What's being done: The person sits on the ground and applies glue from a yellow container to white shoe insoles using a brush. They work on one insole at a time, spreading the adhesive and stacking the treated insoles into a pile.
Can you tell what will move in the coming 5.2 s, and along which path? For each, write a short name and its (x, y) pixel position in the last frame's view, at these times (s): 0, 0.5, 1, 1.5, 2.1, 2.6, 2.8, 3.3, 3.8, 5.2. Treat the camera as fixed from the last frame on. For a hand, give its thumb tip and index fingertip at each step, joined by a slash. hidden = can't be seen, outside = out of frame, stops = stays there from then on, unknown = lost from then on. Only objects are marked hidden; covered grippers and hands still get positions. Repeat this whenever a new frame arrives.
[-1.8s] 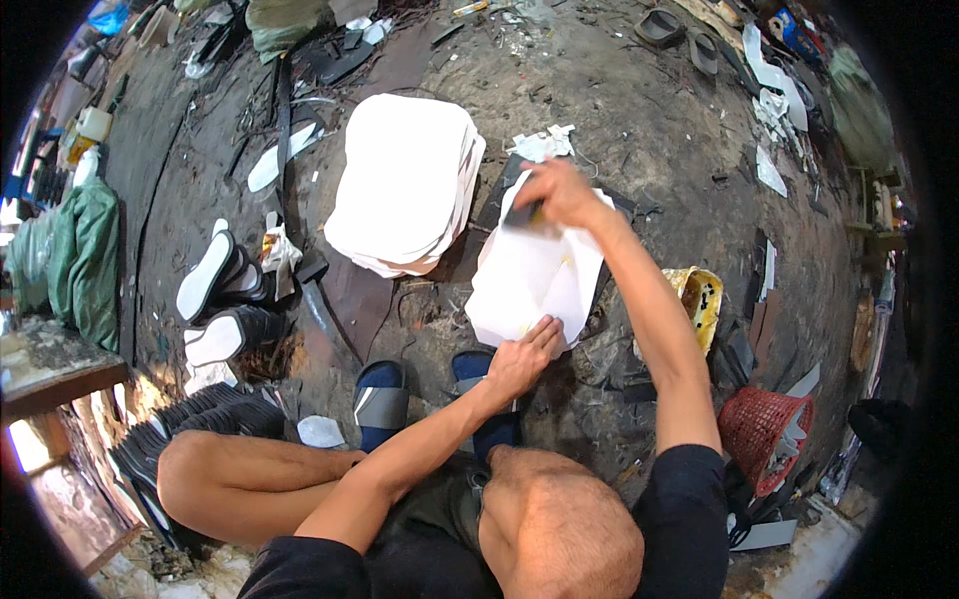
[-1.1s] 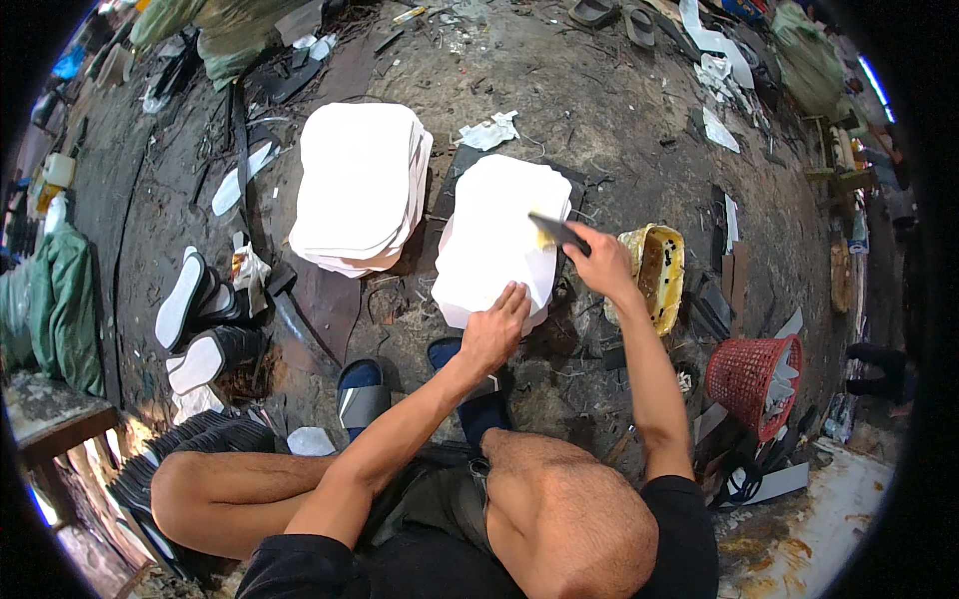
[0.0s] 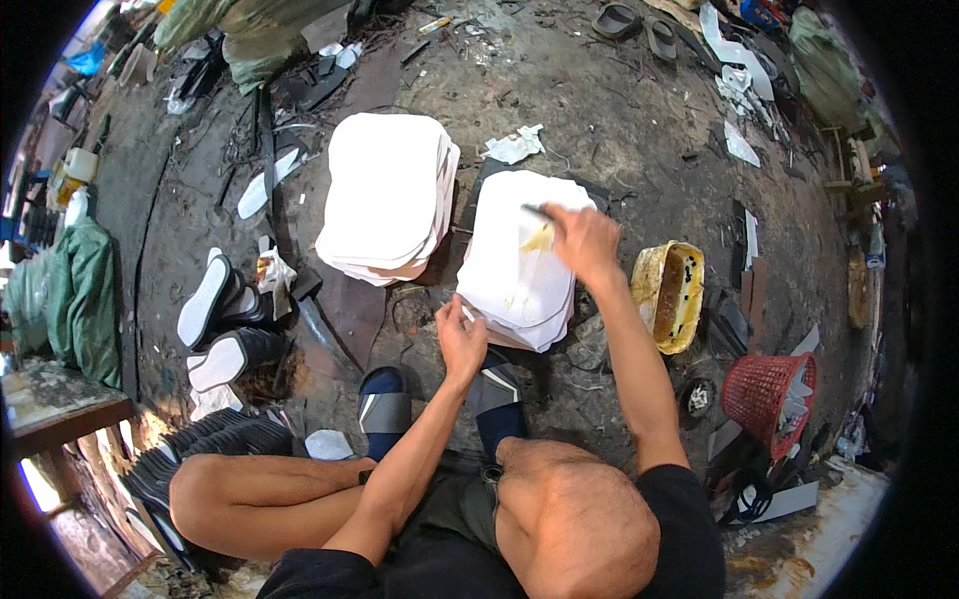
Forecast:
black glue scraper: (539, 214) (519, 332) (555, 356) (604, 244) (534, 171) (548, 179) (595, 254) (653, 229) (693, 296) (517, 176)
wide white insole sheet: (520, 250) (525, 251) (524, 189) (387, 187) stops
left hand: (479, 321)/(458, 296) (468, 317)/(458, 302) (466, 199)/(428, 187) (425, 288)/(398, 275) (498, 312)/(502, 331) (513, 321)/(504, 319) (476, 286)/(438, 255) (518, 325)/(533, 302) (507, 321)/(529, 300) (522, 341)/(537, 317)
right hand: (563, 231)/(550, 214) (535, 345)/(511, 331) (579, 378)/(564, 354) (609, 270)/(613, 242) (540, 153)/(545, 163) (566, 166)/(564, 172) (612, 244)/(600, 241) (655, 246)/(666, 240) (704, 301)/(721, 288) (532, 193)/(529, 176)

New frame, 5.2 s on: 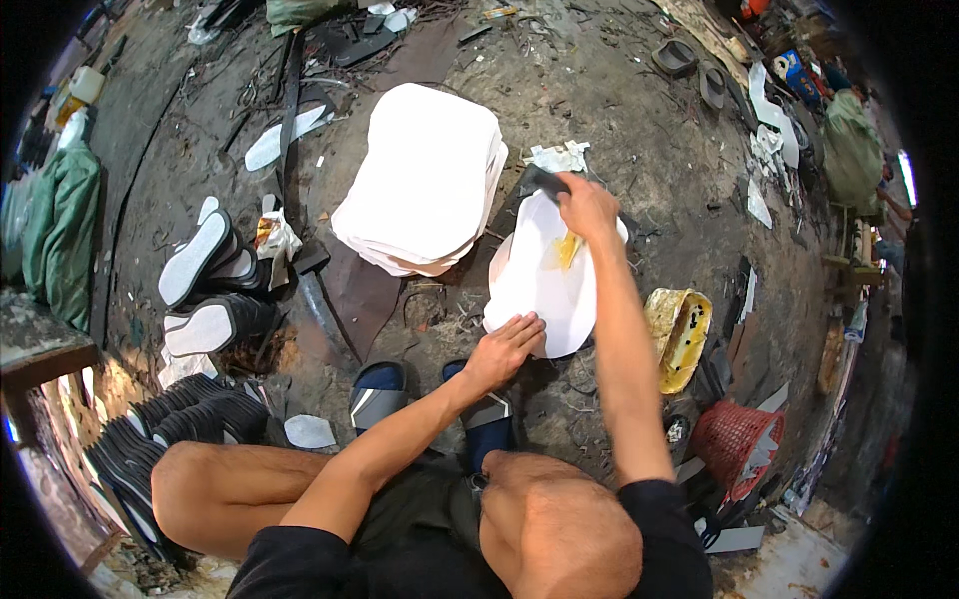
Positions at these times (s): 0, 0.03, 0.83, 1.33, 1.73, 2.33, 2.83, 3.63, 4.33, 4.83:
black glue scraper: (545, 183) (533, 182) (555, 209) (482, 324) (552, 250) (583, 227) (606, 216) (585, 290) (593, 279) (526, 265)
left hand: (519, 349)/(538, 327) (521, 349)/(540, 327) (522, 332)/(543, 302) (560, 401)/(574, 381) (536, 351)/(556, 326) (527, 351)/(549, 328) (531, 330)/(553, 310) (516, 326)/(545, 305) (497, 328)/(513, 302) (457, 303)/(444, 276)
right hand: (557, 204)/(558, 186) (549, 196)/(540, 179) (546, 237)/(532, 225) (497, 343)/(486, 325) (580, 255)/(554, 246) (604, 237)/(582, 229) (616, 231)/(613, 209) (594, 305)/(596, 282) (603, 296)/(605, 272) (546, 272)/(525, 259)

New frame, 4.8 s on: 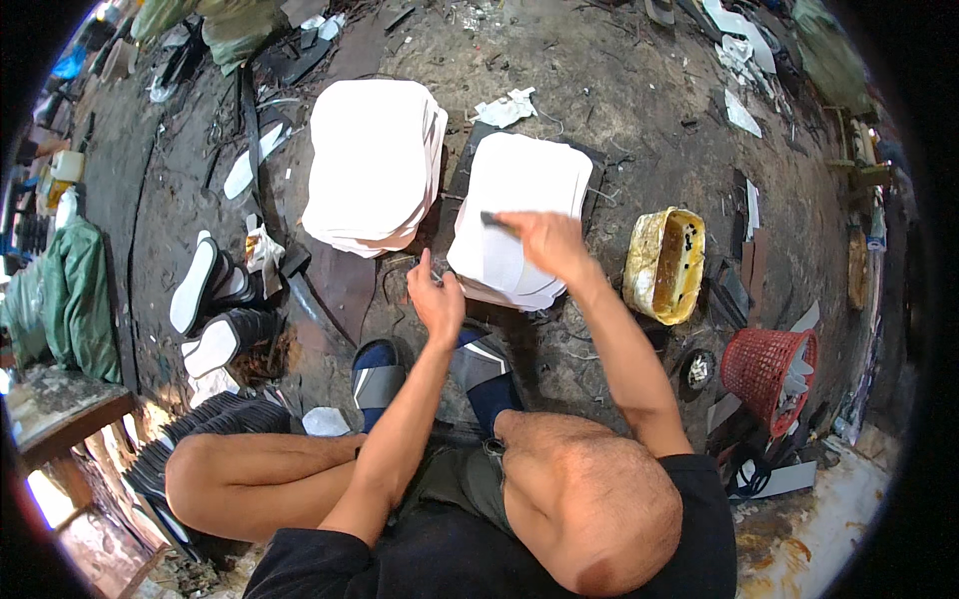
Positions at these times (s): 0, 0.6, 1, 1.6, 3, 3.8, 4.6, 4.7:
black glue scraper: (501, 223) (518, 319) (569, 314) (634, 177) (525, 157) (519, 174) (560, 247) (643, 216)
wide white insole sheet: (518, 213) (519, 208) (369, 139) (368, 159) stops
left hand: (444, 275)/(428, 252) (500, 244)/(471, 231) (340, 174)/(303, 172) (505, 293)/(523, 266) (510, 281)/(526, 249) (505, 285)/(522, 244) (444, 264)/(444, 241) (481, 273)/(486, 242)
right hand: (522, 226)/(499, 218) (542, 342)/(516, 325) (585, 336)/(579, 306) (639, 188)/(651, 165) (544, 167)/(528, 147) (535, 183)/(518, 166) (572, 263)/(571, 235) (651, 232)/(655, 204)

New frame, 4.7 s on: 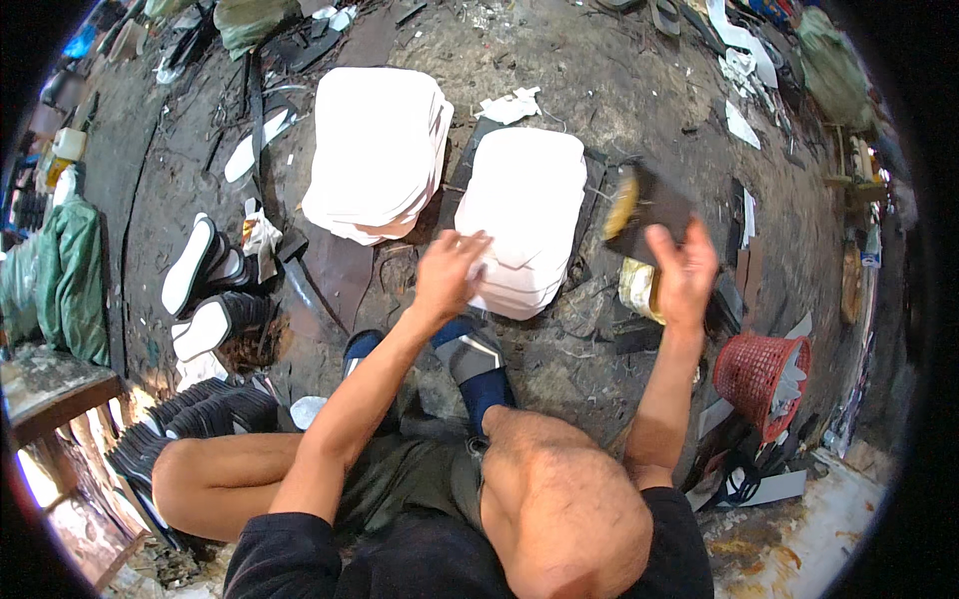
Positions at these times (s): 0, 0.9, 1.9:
black glue scraper: (647, 214) (665, 220) (529, 152)
narrow white insole: (498, 195) (371, 65) (358, 138)
left hand: (482, 267)/(489, 235) (369, 169)/(371, 164) (505, 310)/(519, 285)
right hand: (655, 229)/(659, 203) (671, 231)/(683, 212) (535, 168)/(538, 150)

